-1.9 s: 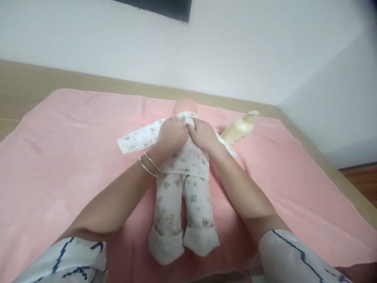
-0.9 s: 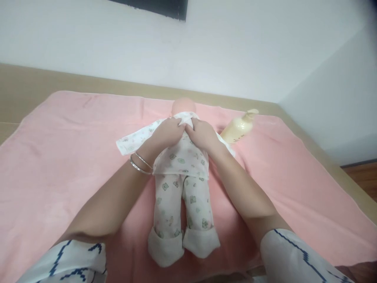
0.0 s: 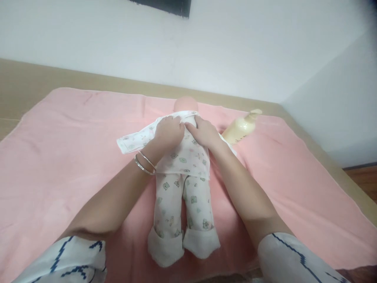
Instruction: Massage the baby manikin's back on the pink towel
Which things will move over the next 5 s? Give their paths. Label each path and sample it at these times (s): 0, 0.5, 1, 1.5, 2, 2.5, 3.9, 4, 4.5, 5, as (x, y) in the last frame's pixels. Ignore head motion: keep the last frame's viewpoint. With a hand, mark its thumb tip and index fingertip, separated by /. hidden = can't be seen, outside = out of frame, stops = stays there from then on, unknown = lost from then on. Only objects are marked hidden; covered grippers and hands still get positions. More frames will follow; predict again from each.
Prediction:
left hand: (181, 123)/(180, 125) (181, 120)/(180, 121) (181, 123)/(182, 126) (179, 119)/(180, 119) (180, 120)/(179, 119) (180, 120)/(180, 116) (181, 124)/(179, 126) stops
right hand: (186, 123)/(192, 119) (184, 127)/(187, 126) (187, 122)/(190, 122) (185, 124)/(189, 125) (184, 125)/(187, 120) (186, 122)/(190, 119) (186, 123)/(190, 128) (186, 122)/(190, 128) (187, 126)/(190, 127) (188, 123)/(189, 123)

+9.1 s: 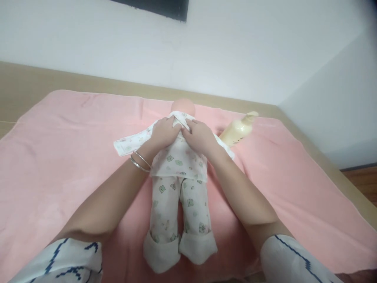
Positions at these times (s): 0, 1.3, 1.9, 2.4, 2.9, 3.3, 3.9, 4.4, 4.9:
left hand: (177, 125)/(177, 124) (178, 123)/(177, 125) (178, 123)/(175, 117) (179, 131)/(180, 133) (177, 121)/(177, 126) (176, 134)/(176, 140) (177, 124)/(178, 129) (178, 123)/(176, 121) (177, 123)/(174, 117)
right hand: (183, 128)/(183, 125) (184, 128)/(185, 128) (185, 124)/(190, 116) (186, 124)/(191, 117) (182, 132)/(188, 125) (184, 124)/(188, 123) (183, 128)/(188, 126) (183, 127)/(188, 119) unknown

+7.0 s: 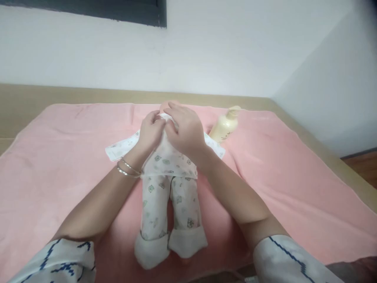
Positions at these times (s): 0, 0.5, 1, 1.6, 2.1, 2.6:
right hand: (170, 122)/(159, 114) (229, 78)/(222, 62) (218, 94)/(210, 105) (222, 106)/(217, 105) (224, 106)/(219, 103) unknown

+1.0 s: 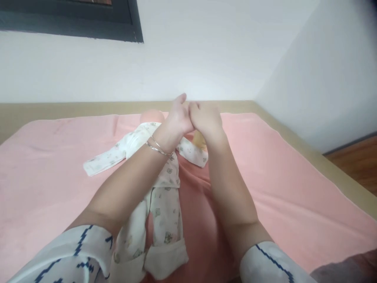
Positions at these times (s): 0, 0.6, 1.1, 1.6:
left hand: (187, 91)/(192, 97) (93, 106)/(119, 90) (52, 101)/(81, 83) (47, 92)/(85, 77)
right hand: (193, 102)/(188, 113) (199, 113)/(196, 112) (201, 113)/(199, 111) unknown

